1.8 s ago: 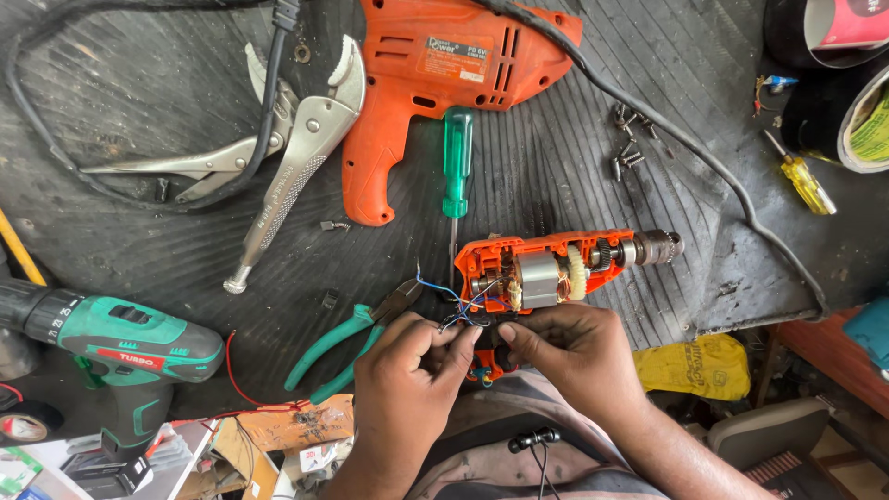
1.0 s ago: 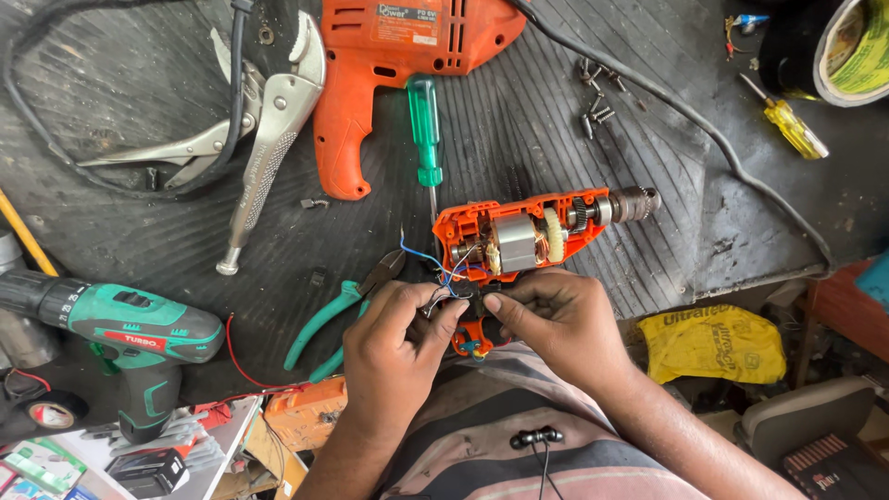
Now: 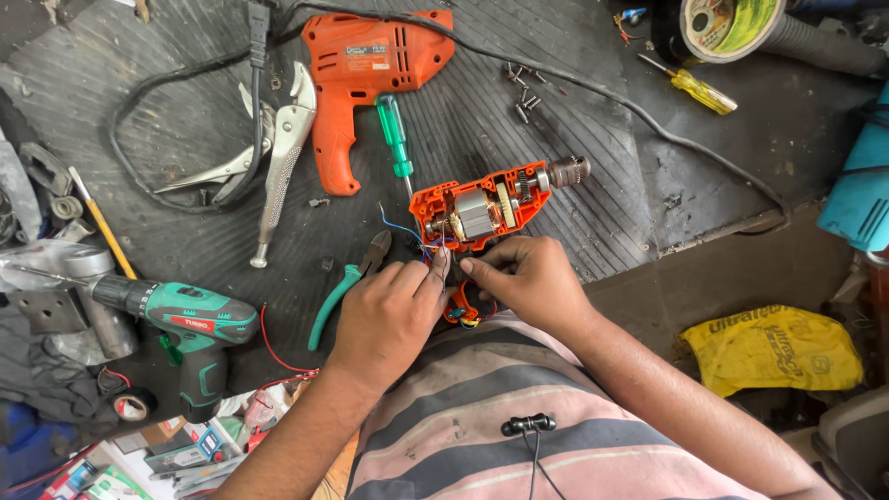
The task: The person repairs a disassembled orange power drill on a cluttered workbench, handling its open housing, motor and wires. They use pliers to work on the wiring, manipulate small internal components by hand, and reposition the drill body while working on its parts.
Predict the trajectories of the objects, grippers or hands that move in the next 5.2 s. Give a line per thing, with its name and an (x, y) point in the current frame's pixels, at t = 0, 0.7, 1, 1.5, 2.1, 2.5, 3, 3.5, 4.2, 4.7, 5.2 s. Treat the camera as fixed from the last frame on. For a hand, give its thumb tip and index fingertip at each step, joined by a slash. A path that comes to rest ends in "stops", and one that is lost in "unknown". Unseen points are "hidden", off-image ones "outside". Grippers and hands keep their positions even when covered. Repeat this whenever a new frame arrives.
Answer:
open orange drill body with motor: (476, 214) (496, 217) (511, 215) (505, 213) (491, 199) (482, 196) (477, 197) (504, 196) (557, 219) (487, 211) (485, 213)
left hand: (442, 290)/(444, 255) (438, 300)/(420, 276) (458, 276)/(439, 261) (454, 265)/(433, 267) (444, 264)/(433, 255) (413, 254)/(400, 217) (306, 285)/(285, 266) (348, 275)/(328, 261) (444, 228)/(429, 206) (402, 227)/(394, 208) (356, 235)/(350, 215)
right hand: (468, 267)/(480, 276) (475, 269)/(489, 282) (492, 268)/(506, 282) (485, 263)/(497, 277) (477, 274)/(484, 268) (527, 272)/(519, 248) (561, 223)/(561, 166) (536, 225)/(519, 148) (574, 253)/(580, 185) (519, 251)/(496, 175) (444, 240)/(421, 219)

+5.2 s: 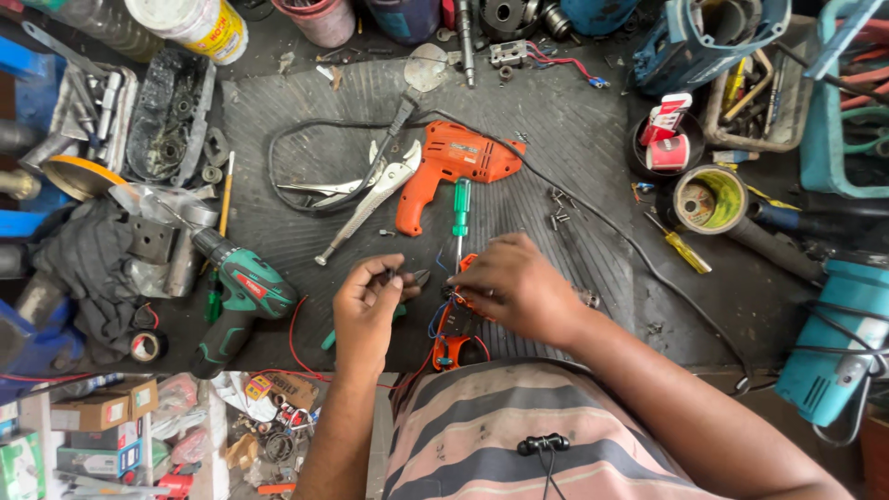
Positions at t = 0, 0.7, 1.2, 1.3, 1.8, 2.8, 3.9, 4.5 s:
left hand: (398, 279)/(400, 263) (463, 304)/(456, 293) (468, 320)/(461, 295) (466, 318)/(459, 296) (453, 296)/(447, 290) (464, 281)/(462, 256) (462, 292)/(462, 277) (452, 304)/(455, 282)
right hand: (467, 300)/(456, 277) (488, 336)/(479, 303) (501, 323)/(491, 299) (503, 318)/(502, 296) (489, 331)/(480, 303) (498, 274)/(504, 258) (523, 299)/(488, 274) (477, 321)/(473, 277)

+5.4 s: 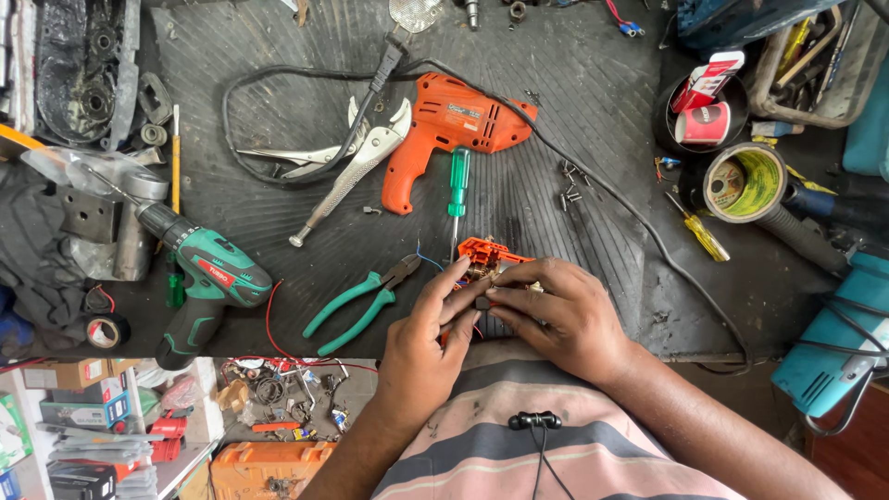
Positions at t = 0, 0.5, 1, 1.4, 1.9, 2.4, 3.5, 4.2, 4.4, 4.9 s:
small carbon brush with spring: (371, 210) (371, 210) (371, 210) (384, 236) (483, 387) (442, 409) (437, 409) (477, 383) hidden hidden
small black and brass brush holder: (485, 300) (482, 310) (516, 295) (517, 324) (492, 371) (449, 407) (440, 409) (481, 384) (498, 360) hidden
left hand: (474, 315)/(461, 258) (475, 315)/(463, 254) (365, 218)/(360, 191) (391, 231)/(382, 227) (474, 390)/(472, 377) (421, 414)/(437, 402) (431, 421)/(440, 373) (479, 405)/(475, 364) (490, 377)/(485, 360) (435, 320)/(426, 305)
right hand: (498, 317)/(493, 291) (494, 327)/(487, 304) (519, 318)/(518, 283) (525, 335)/(528, 315) (496, 386)/(498, 369) (459, 413)/(461, 391) (448, 427)/(444, 393) (489, 396)/(488, 374) (507, 372)/(507, 353) (500, 332)/(491, 305)

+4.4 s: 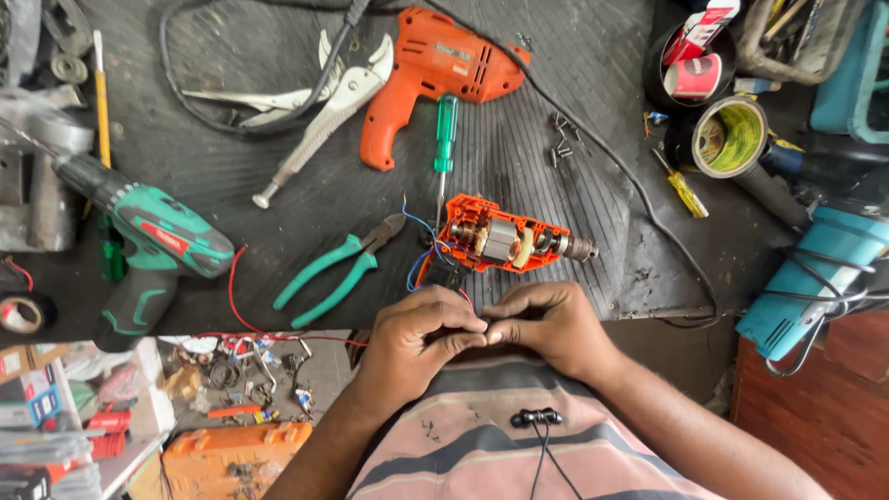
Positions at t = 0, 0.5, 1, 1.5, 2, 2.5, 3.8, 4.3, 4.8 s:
left hand: (481, 340)/(476, 323) (422, 283)/(414, 267) (415, 232)/(407, 209) (403, 238)/(403, 208) (396, 252)/(406, 228) (391, 256)/(403, 231) (447, 245)/(416, 208) (444, 227)/(416, 191) (445, 251)/(423, 199)
right hand: (494, 335)/(491, 317) (491, 293)/(482, 265) (479, 227)/(473, 206) (478, 231)/(477, 219) (480, 229)/(480, 218) (478, 229)/(487, 224) (464, 271)/(465, 216) (466, 278)/(461, 220) (465, 280)/(459, 220)

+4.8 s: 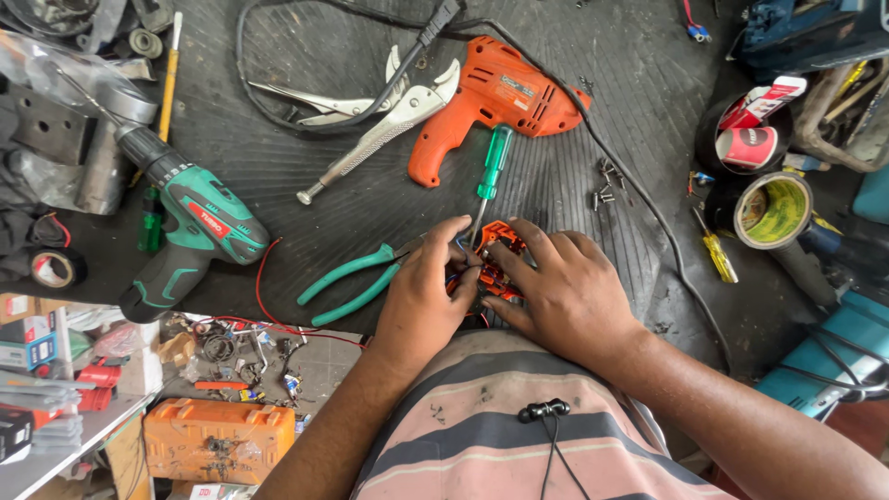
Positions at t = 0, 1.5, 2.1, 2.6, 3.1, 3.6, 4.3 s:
green-handled screwdriver: (493, 171) (413, 230) (412, 265) (462, 250) (481, 247) (472, 285) (355, 256)
left hand: (475, 274)/(464, 221) (438, 245)/(412, 197) (446, 265)/(408, 246) (477, 256)/(462, 240) (477, 258)/(474, 241) (466, 294)/(471, 266) (380, 251)/(386, 236)
right hand: (492, 307)/(495, 247) (495, 250)/(497, 214) (521, 237)/(510, 215) (516, 240)/(506, 223) (504, 252)/(507, 228) (495, 243)/(503, 229) (477, 298)/(495, 256)

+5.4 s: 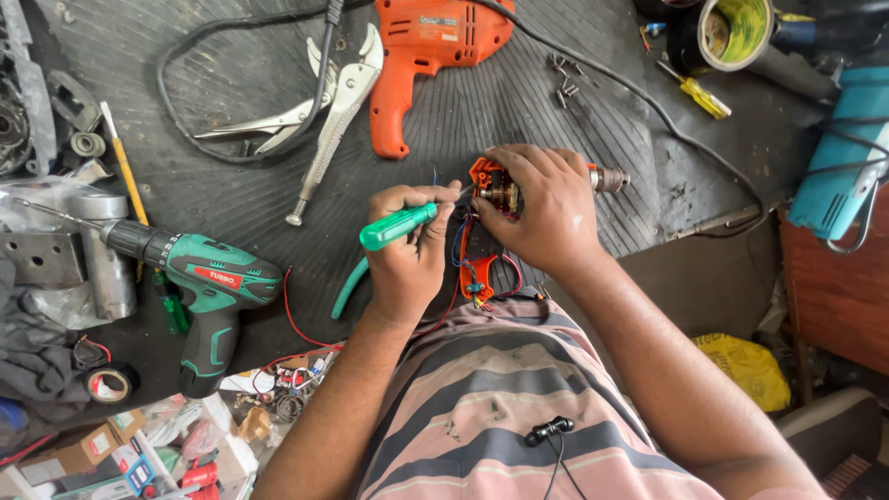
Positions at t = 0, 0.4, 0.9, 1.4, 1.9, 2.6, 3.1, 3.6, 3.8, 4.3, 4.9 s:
green-handled screwdriver: (406, 224) (413, 222) (351, 230) (375, 236) stops
small yellow screwdriver: (699, 93) (699, 93) (699, 93) (668, 122) (425, 219) (434, 226) (434, 225) (437, 236) (435, 236) (434, 236) (473, 269)
left hand: (445, 204)/(421, 197) (450, 198)/(428, 192) (394, 222)/(375, 199) (407, 258)/(407, 225) (451, 213)/(445, 189) (453, 210)/(452, 195) (458, 219)/(444, 197) (465, 226)/(452, 212) (465, 225)/(451, 212) (463, 222)/(449, 210) (478, 246)/(478, 234)
right hand: (481, 207)/(492, 153) (479, 207)/(489, 154) (556, 163)/(576, 123) (670, 145)/(681, 130) (500, 199)/(498, 166) (498, 199)/(486, 181) (489, 215)/(489, 184) (487, 213)/(489, 190) stops

